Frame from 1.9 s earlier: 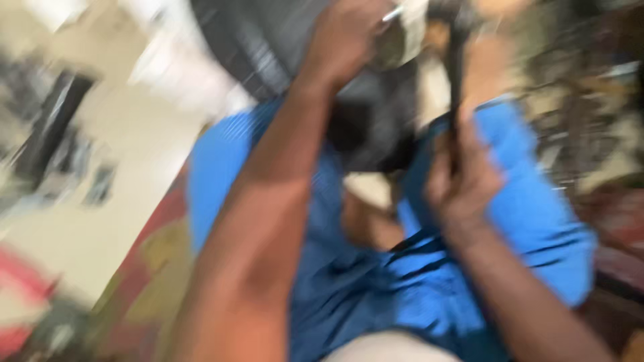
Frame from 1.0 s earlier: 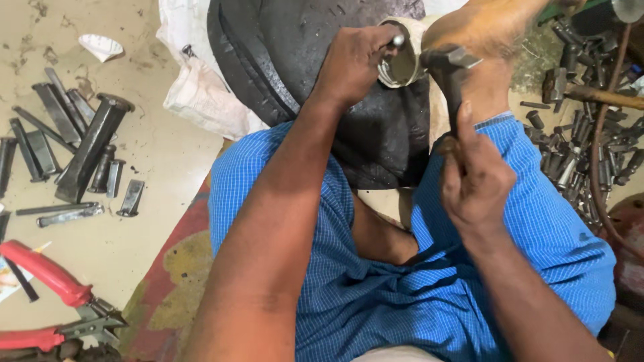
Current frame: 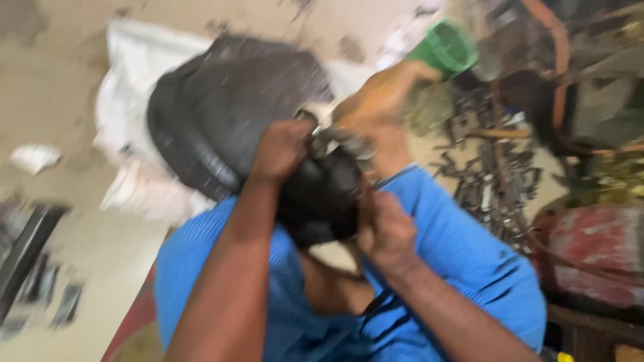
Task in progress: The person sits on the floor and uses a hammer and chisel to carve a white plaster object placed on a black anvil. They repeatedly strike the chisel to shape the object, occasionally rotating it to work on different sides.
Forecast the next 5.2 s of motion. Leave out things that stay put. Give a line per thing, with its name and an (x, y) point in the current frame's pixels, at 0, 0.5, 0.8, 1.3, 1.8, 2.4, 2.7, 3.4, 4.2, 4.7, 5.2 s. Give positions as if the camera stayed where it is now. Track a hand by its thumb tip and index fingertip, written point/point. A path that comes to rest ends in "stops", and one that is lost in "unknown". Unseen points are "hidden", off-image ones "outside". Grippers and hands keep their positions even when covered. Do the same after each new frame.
small dark-handled hammer: (362, 169) (367, 157) (358, 160) (363, 158) (373, 154) (331, 145) (348, 149) (350, 152) (365, 143) (338, 146) (335, 143)
long thin steel chisel: (313, 133) (316, 131) (318, 131) (322, 131) (320, 130) (313, 123) (318, 131) (318, 128) (326, 122) (311, 127) (309, 124)
left hand: (308, 129)/(305, 138) (304, 129)/(310, 131) (306, 133)/(313, 132) (303, 129)/(313, 129) (305, 132)/(311, 128) (306, 127)/(314, 123) (310, 128)/(313, 119) (312, 124)/(319, 122) (318, 134)/(318, 131) (308, 132)/(314, 130) (308, 130)/(311, 130)
right hand: (362, 205)/(351, 173) (377, 198)/(374, 165) (363, 198)/(357, 165) (366, 196)/(356, 165) (366, 195)/(358, 162) (362, 192)/(345, 154) (369, 186)/(359, 151) (366, 181)/(359, 146) (374, 180)/(368, 145) (368, 195)/(358, 164) (363, 196)/(349, 167)

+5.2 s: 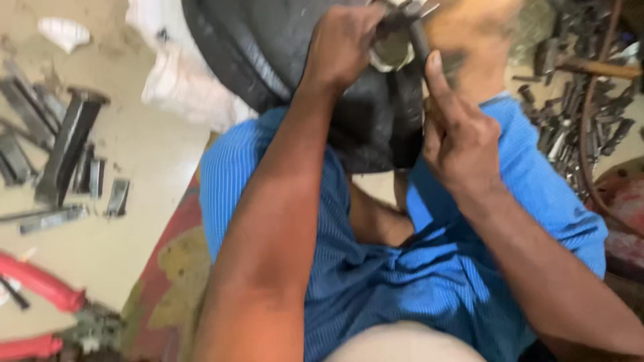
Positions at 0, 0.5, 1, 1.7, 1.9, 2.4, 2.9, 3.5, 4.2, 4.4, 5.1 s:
small dark-handled hammer: (423, 52) (426, 66) (457, 73) (449, 59) (450, 66) (422, 52) (443, 218) outside outside stops
white carved hollow plaster object: (396, 40) (396, 40) (396, 40) (396, 40) (396, 40) (396, 40) (396, 40) (396, 40) (426, 36) (442, 87) (483, 258)
long thin steel chisel: (382, 26) (384, 32) (396, 35) (402, 18) (400, 25) (379, 23) (347, 5) (210, 20) outside stops
left hand: (380, 34)/(384, 35) (384, 26)/(387, 21) (379, 26)/(390, 20) (373, 32)/(387, 18) (377, 28)/(391, 15) (381, 30)/(390, 18) (331, 32)/(352, 0) (292, 10)/outside (411, 82)/(430, 1) (430, 124)/(421, 50) (509, 336)/(489, 262)
right hand: (441, 130)/(437, 89) (441, 116)/(449, 64) (441, 121)/(446, 80) (447, 110)/(456, 68) (440, 111)/(449, 61) (435, 115)/(436, 65) (429, 215)/(432, 179) (399, 326)/(378, 312) (382, 277)/(361, 265) (437, 246)/(451, 214) (482, 284)/(554, 210)

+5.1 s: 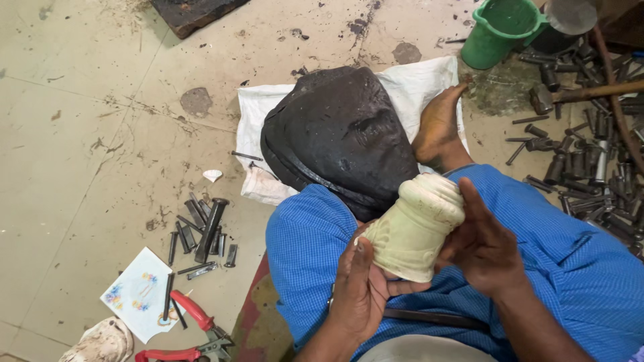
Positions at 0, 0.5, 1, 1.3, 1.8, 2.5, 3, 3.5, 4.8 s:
white carved hollow plaster object: (415, 227) (411, 236) (407, 243) (407, 243) (404, 244) (393, 251) (386, 242) (389, 241) (371, 122)
left hand: (359, 235)/(396, 221) (351, 244)/(410, 236) (346, 246)/(408, 240) (346, 247)/(391, 233) (349, 253)/(378, 239) (328, 244)/(399, 248) (337, 244)/(417, 257) (333, 241)/(404, 244) (346, 110)/(344, 114)
right hand: (444, 255)/(464, 185) (438, 255)/(450, 196) (424, 265)/(438, 202) (438, 265)/(445, 211) (446, 266)/(457, 215) (428, 257)/(433, 206) (411, 249)/(408, 197) (421, 249)/(417, 197) (389, 123)/(379, 105)

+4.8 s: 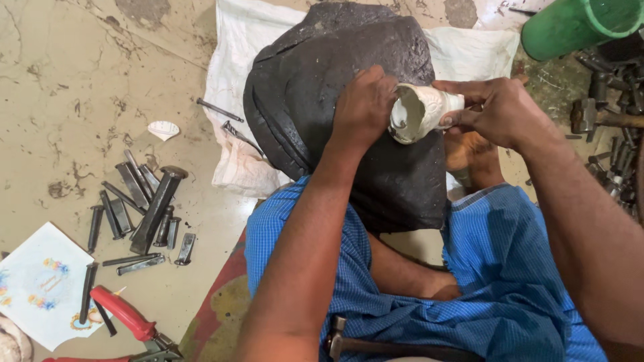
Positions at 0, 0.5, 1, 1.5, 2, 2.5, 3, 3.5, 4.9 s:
small dark-handled hammer: (387, 347) (387, 347) (387, 347) (372, 334) (380, 318) (427, 247) (415, 255) (413, 262) (576, 355)
white carved hollow plaster object: (423, 111) (423, 105) (418, 100) (416, 128) stops
left hand: (398, 87)/(390, 90) (390, 76)/(383, 85) (395, 71)/(394, 76) (337, 168)/(341, 123) (68, 256)/(56, 244) (104, 278)/(115, 245) (55, 282)/(44, 269) (139, 227)/(125, 224) (457, 265)/(455, 254)
right hand: (447, 121)/(439, 88) (439, 126)/(461, 59) (450, 287)/(453, 240) (419, 324)/(411, 302) (409, 318)/(400, 293) (436, 259)/(438, 250) (428, 264)/(428, 252) (424, 269)/(422, 255) (432, 343)/(418, 323)

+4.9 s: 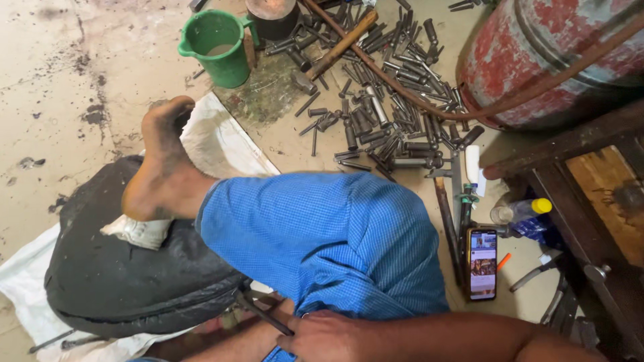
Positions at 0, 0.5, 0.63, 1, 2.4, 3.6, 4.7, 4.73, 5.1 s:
small dark-handled hammer: (267, 317) (270, 291) (270, 291) (270, 291) (270, 291) (156, 242) (97, 233) (102, 250) (104, 247)
short thick steel punch: hidden hidden hidden hidden (258, 324) (108, 211) (138, 203) (139, 206) (141, 208)
left hand: (272, 278)/(272, 268) (263, 279)/(263, 268) (257, 281)/(257, 269) (243, 283)/(244, 271) (207, 294)/(212, 274) (120, 207)/(94, 206) (138, 206)/(129, 204) stops
right hand: (302, 355)/(291, 346) (331, 312)/(321, 305) (397, 199)/(394, 186) (377, 173)/(385, 167) (283, 337)/(263, 319) (263, 210)/(255, 186) (205, 221)/(169, 222) (208, 221)/(170, 217) (212, 216)/(182, 211)

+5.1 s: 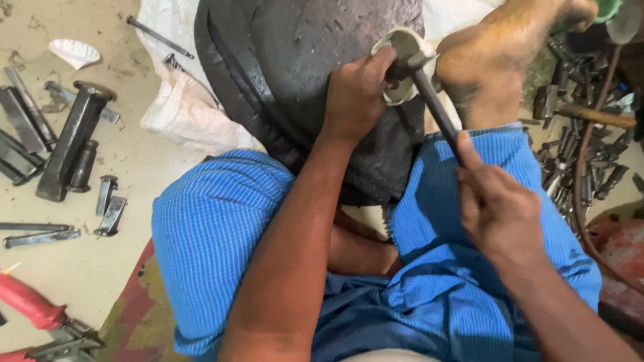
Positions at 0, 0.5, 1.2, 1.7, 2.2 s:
small dark-handled hammer: (438, 111) (454, 113) (452, 104) (584, 139) (453, 102)
left hand: (392, 65)/(393, 56) (385, 76)/(390, 59) (397, 66)/(390, 55) (389, 70)/(388, 58) (392, 64)/(390, 44)
right hand: (475, 182)/(478, 154) (485, 179)/(490, 137) (486, 168)/(485, 130) (526, 188)/(551, 142) (496, 179)/(496, 136)

